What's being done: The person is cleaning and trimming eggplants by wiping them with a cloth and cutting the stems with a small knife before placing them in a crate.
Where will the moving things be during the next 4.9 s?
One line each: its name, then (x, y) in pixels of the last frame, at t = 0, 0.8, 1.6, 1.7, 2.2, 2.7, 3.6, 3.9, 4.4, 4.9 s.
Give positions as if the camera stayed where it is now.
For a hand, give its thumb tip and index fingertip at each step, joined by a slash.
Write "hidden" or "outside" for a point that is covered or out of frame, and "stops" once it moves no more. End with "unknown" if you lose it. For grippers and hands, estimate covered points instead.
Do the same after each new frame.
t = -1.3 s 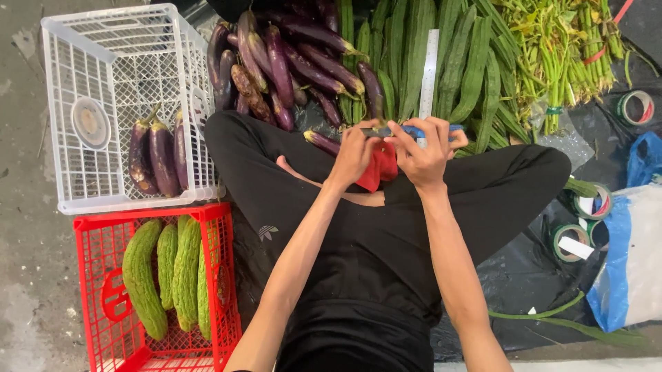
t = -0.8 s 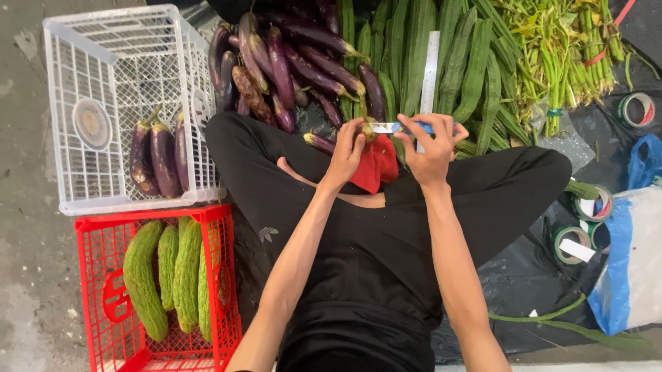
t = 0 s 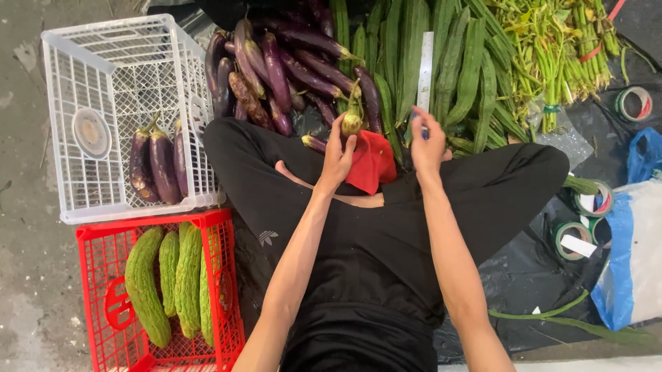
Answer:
purple eggplant with green stem: (351, 125) (356, 133) (357, 133) (357, 133) (365, 137) (357, 132) (366, 135) (361, 133) (366, 134) (354, 127)
small blue-handled knife: (422, 126) (397, 135) (396, 134) (396, 134) (399, 134) stops
left hand: (354, 135)/(349, 114) (348, 136)/(358, 119) (348, 136)/(360, 121) (349, 137)/(360, 120) (361, 142)/(370, 124) (350, 137)/(360, 119) (360, 143)/(370, 122) (354, 139)/(362, 121) (361, 143)/(368, 122) (350, 137)/(355, 116)
right hand: (417, 115)/(413, 108) (370, 136)/(377, 124) (370, 134)/(376, 122) (370, 134)/(376, 122) (372, 138)/(383, 115) (369, 137)/(381, 120) (369, 141)/(380, 123) (369, 135)/(382, 122) (367, 134)/(376, 124) (370, 137)/(382, 124)

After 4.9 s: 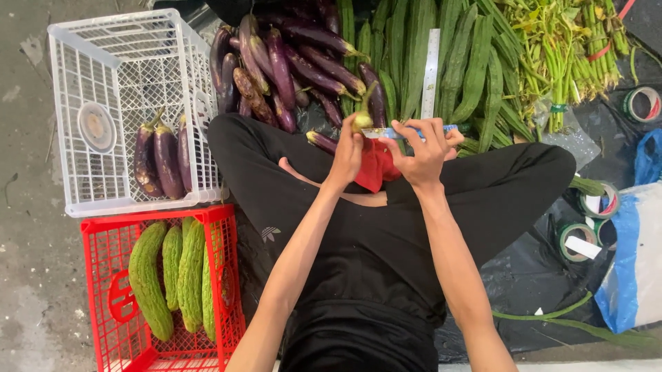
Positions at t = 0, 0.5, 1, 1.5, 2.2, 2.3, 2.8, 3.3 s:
purple eggplant with green stem: (361, 125) (362, 128) (366, 129) (371, 130) (370, 131) (370, 132) (368, 132) (347, 137)
small blue-handled knife: (409, 131) (408, 131) (407, 130) (408, 129) (423, 134) (423, 135) (421, 135) (412, 129)
left hand: (357, 135)/(362, 114) (356, 134)/(362, 115) (359, 135)/(367, 116) (364, 139)/(376, 120) (364, 137)/(374, 118) (364, 136)/(373, 118) (364, 138)/(372, 119) (350, 140)/(337, 116)
right hand: (377, 135)/(390, 122) (377, 133)/(390, 119) (379, 129)/(389, 122) (376, 128)/(391, 117) (390, 122)/(394, 120) (391, 121)/(395, 119) (394, 120)/(395, 117) (402, 125)/(403, 123)

